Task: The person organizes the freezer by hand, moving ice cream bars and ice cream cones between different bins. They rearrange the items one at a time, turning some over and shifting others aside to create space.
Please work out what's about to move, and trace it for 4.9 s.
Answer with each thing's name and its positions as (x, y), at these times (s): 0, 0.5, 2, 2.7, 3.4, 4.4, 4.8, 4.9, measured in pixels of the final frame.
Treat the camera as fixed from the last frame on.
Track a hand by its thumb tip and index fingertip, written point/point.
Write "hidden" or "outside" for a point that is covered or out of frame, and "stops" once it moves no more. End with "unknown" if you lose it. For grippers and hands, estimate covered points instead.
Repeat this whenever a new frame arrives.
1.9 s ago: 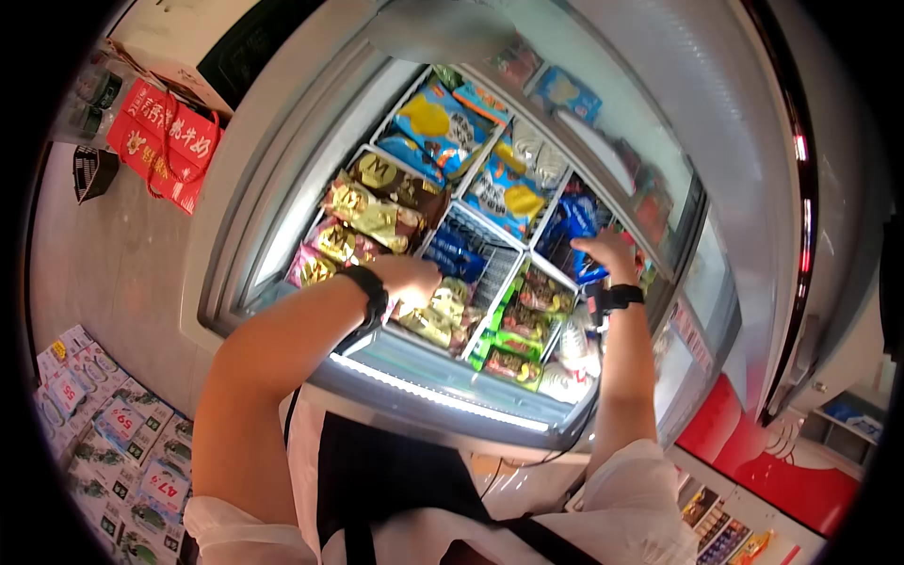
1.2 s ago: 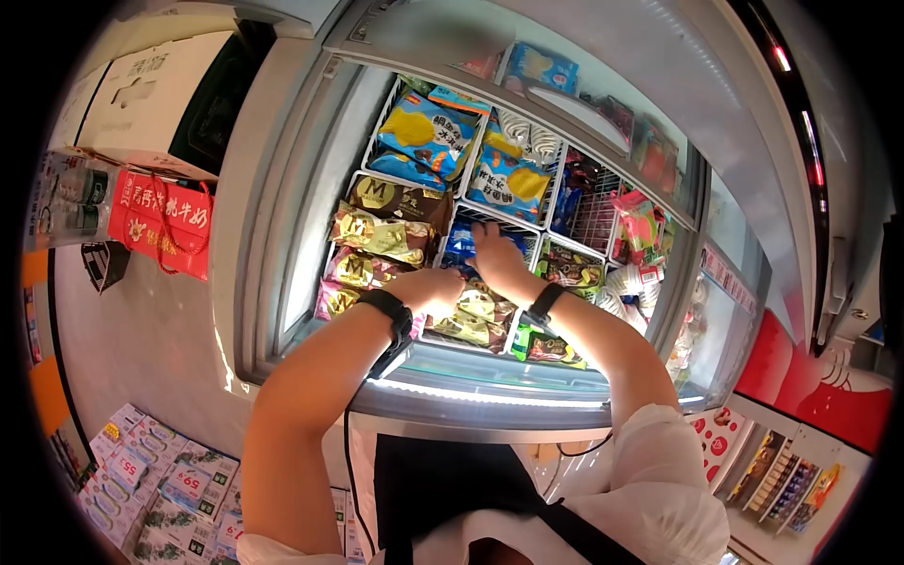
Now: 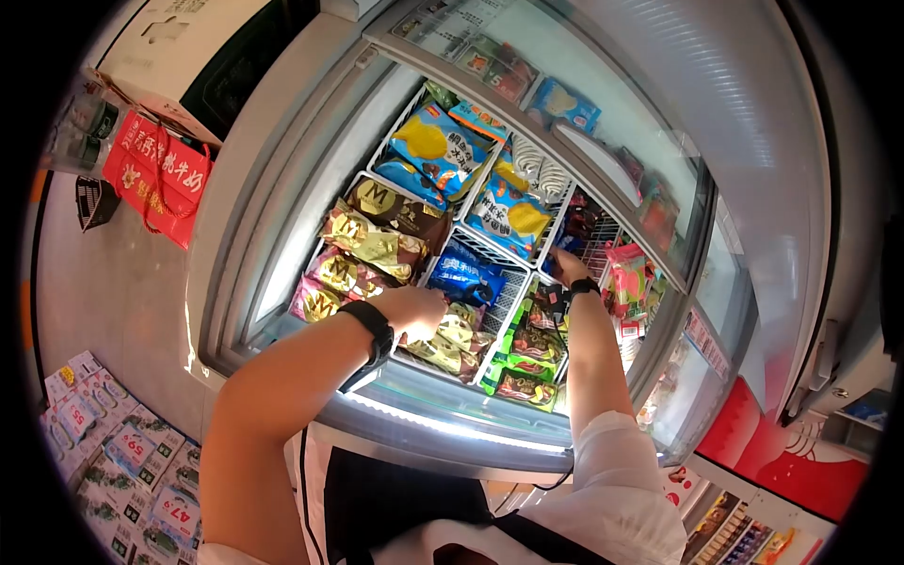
blue Oreo ice cream bar: (559, 254) (584, 246) (469, 272) (476, 284) (476, 284) (487, 275) (496, 271) (496, 271)
left hand: (419, 329)/(429, 315) (418, 329)/(426, 315) (448, 311)/(439, 298) (441, 311)/(447, 294) (438, 309)/(441, 296) (430, 323)/(446, 295) (432, 323)/(445, 295) (442, 322)/(448, 297)
right hand: (546, 242)/(541, 247) (587, 248)/(579, 246) (487, 294)/(487, 266) (619, 284)/(650, 284) (611, 263)/(624, 258) (499, 280)/(505, 258) (506, 272)/(500, 261) (552, 240)/(555, 243)

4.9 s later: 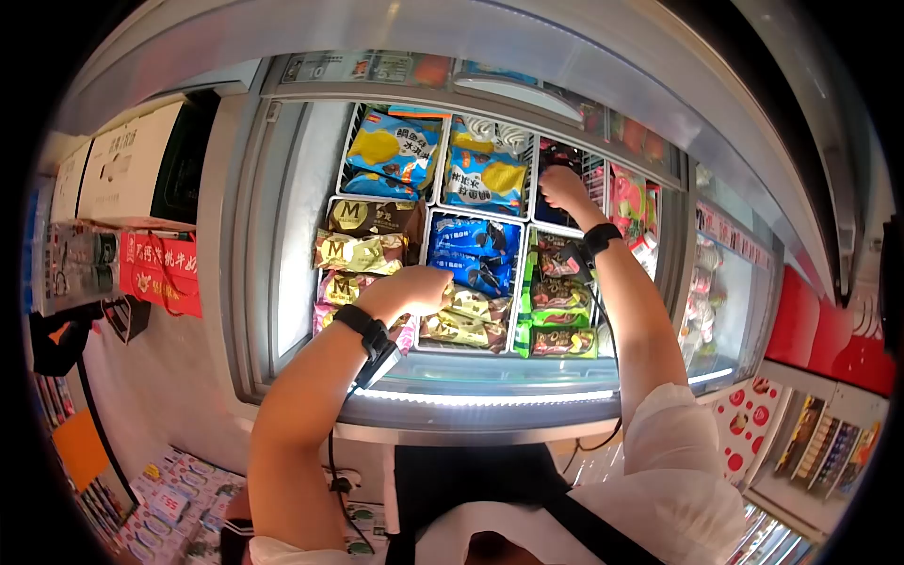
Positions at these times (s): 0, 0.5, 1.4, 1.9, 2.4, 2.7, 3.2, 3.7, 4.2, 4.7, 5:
bunch of blue Oreo ice cream bars: hidden hidden hidden hidden hidden hidden hidden hidden hidden (561, 207) (546, 232)
left hand: (445, 303)/(447, 277) (447, 262)/(441, 245) (429, 257)/(422, 242) (436, 264)/(431, 254) (430, 253)/(421, 244) (423, 270)/(420, 268) (429, 273)/(425, 267) (434, 283)/(432, 274) (436, 282)/(435, 277) (440, 270)/(431, 265) (420, 239)/(425, 227)
right hand: (534, 188)/(538, 190) (531, 205)/(533, 211) (512, 262)/(515, 258) (472, 278)/(448, 252) (559, 193)/(565, 199) (548, 196)/(545, 196) (554, 187)/(553, 189) (540, 192)/(538, 193) (531, 190)/(528, 196) (551, 195)/(553, 200) (553, 253)/(546, 239)

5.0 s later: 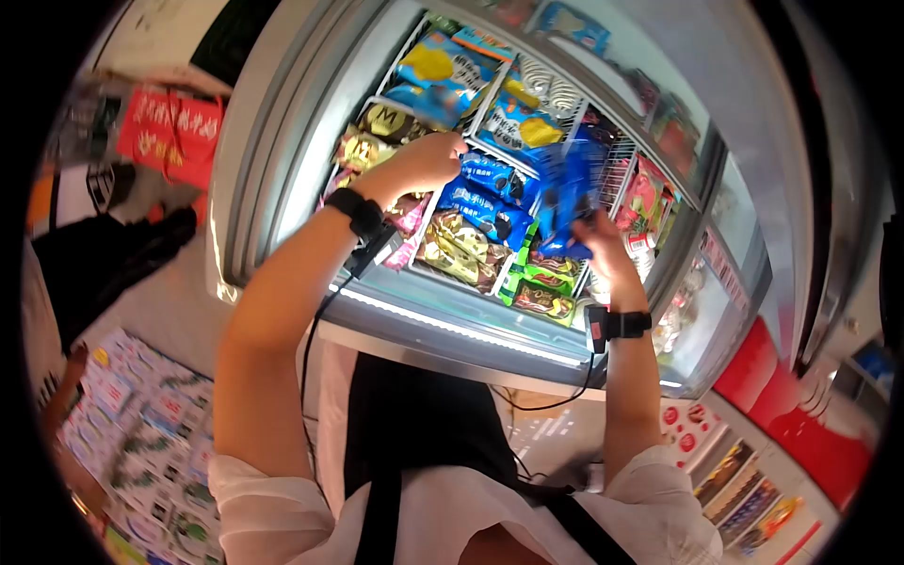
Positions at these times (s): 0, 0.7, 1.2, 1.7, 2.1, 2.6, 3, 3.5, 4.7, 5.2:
bunch of blue Oreo ice cream bars: (568, 198) (489, 195) stops
dark brown ice cream packet: hidden hidden hidden hidden hidden hidden (595, 122) (606, 108) (611, 107) (606, 114)
left hand: (454, 163)/(460, 154) (466, 223)/(484, 192) (476, 213)/(496, 165) (511, 227)/(519, 190) (482, 206)/(492, 174) (488, 215)/(495, 189) (474, 223)/(490, 197) (468, 229)/(467, 209) (468, 242)/(476, 223) (464, 248)/(468, 225)
right hand: (573, 219)/(569, 204) (507, 236)/(524, 184) (514, 223)/(519, 198) (567, 115)/(573, 109) (604, 143)/(615, 136) (621, 128)/(627, 126) (591, 133)/(599, 102) (584, 118)/(583, 106) (599, 122)/(607, 102) (595, 119)/(595, 117)

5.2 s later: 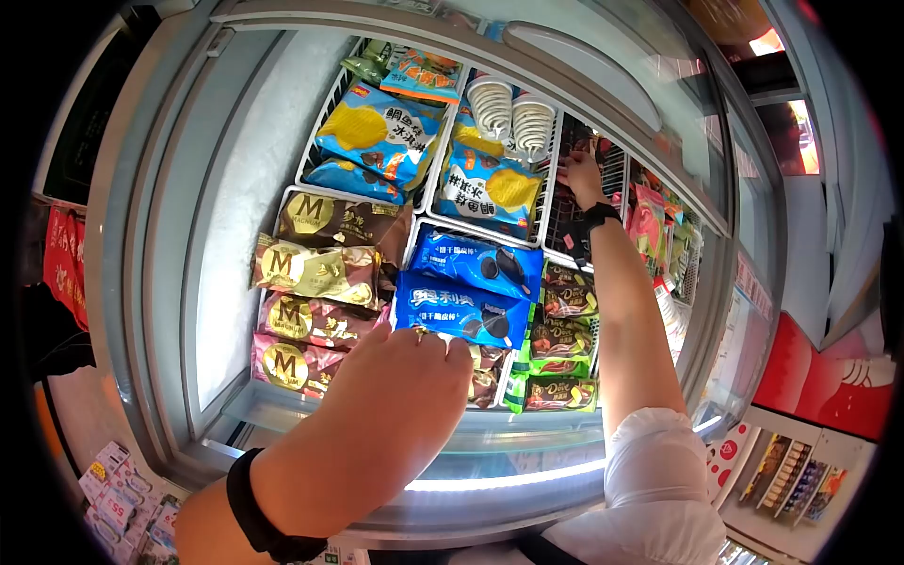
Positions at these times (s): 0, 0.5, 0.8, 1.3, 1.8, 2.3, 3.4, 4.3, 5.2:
orange and blue popsicle packet: (421, 73) (421, 73) (421, 73) (421, 73) (421, 73) (428, 89) (726, 471) (703, 272) (674, 217)
left hand: (445, 395)/(443, 358) (415, 343)/(397, 329) (407, 328)/(397, 302) (420, 204)/(418, 201) (442, 157)/(435, 149) (442, 66)/(399, 69) (727, 533)/(738, 504) (708, 292)/(699, 286) (697, 252)/(702, 230)
right hand: (569, 154)/(568, 152) (548, 176)/(548, 165) (570, 373)/(560, 355) (671, 462)/(674, 461) (656, 479)/(668, 472) (646, 477)/(661, 467) (720, 443)/(726, 437) (737, 415)/(742, 407) (731, 411)/(735, 402)

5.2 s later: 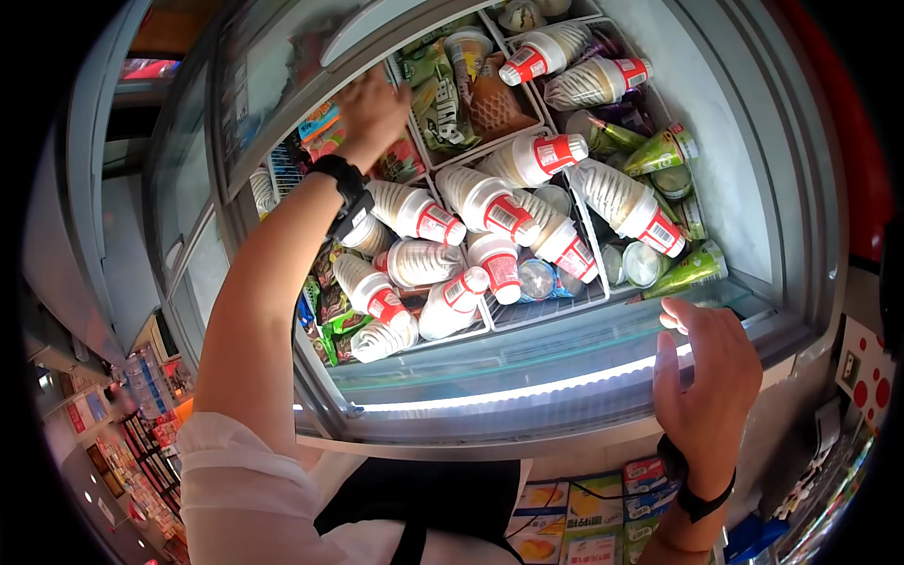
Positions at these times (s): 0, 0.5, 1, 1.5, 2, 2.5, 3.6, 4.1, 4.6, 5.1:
green popsicle packet: (438, 96) (438, 96) (438, 96) (442, 88) (446, 81) (450, 74) hidden hidden hidden hidden
wrapped ice cream cone: (468, 59) (468, 59) (462, 44) (501, 26) (534, 13) hidden hidden hidden hidden hidden
left hand: (409, 85)/(381, 66) (397, 85)/(392, 94) (475, 60)/(459, 57) (508, 18)/(497, 13) (533, 11)/outside (464, 102)/(431, 89) (469, 59)/(433, 43) (183, 334)/(201, 326) (230, 234)/(229, 232) (236, 218)/(231, 220)
right hand: (674, 338)/(678, 306) (679, 337)/(686, 308) (678, 336)/(684, 307) (681, 337)/(695, 300) (677, 345)/(690, 304) (676, 347)/(685, 303) (677, 341)/(680, 308) (632, 387)/(632, 352) (306, 419)/(285, 405) (329, 413)/(319, 400)

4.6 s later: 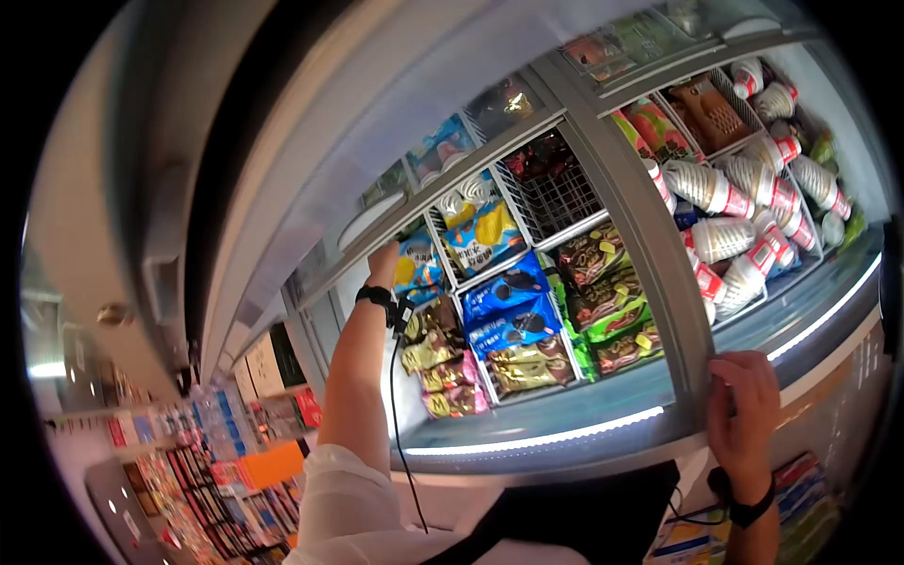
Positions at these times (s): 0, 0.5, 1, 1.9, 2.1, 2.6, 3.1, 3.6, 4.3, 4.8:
pair of green popsicle packets: (408, 229) (406, 219) (399, 225) (435, 308) (507, 386) (830, 230) (742, 85) hidden hidden hidden
left hand: (396, 240)/(389, 239) (400, 224)/(388, 229) (393, 217)/(384, 221) (405, 352)/(421, 341) (464, 470)/(478, 425) (851, 282)/(830, 276) (737, 91)/(719, 81) (720, 74)/(697, 60) (778, 145)/(760, 128) (542, 217)/(548, 220)
right hand: (731, 383)/(725, 364) (732, 376)/(726, 362) (736, 373)/(723, 360) (732, 381)/(734, 361) (724, 429)/(735, 408) (860, 285)/(835, 257) (765, 77)/(752, 63) (744, 88)/(731, 76) (861, 267)/(859, 249) (791, 341)/(790, 289)

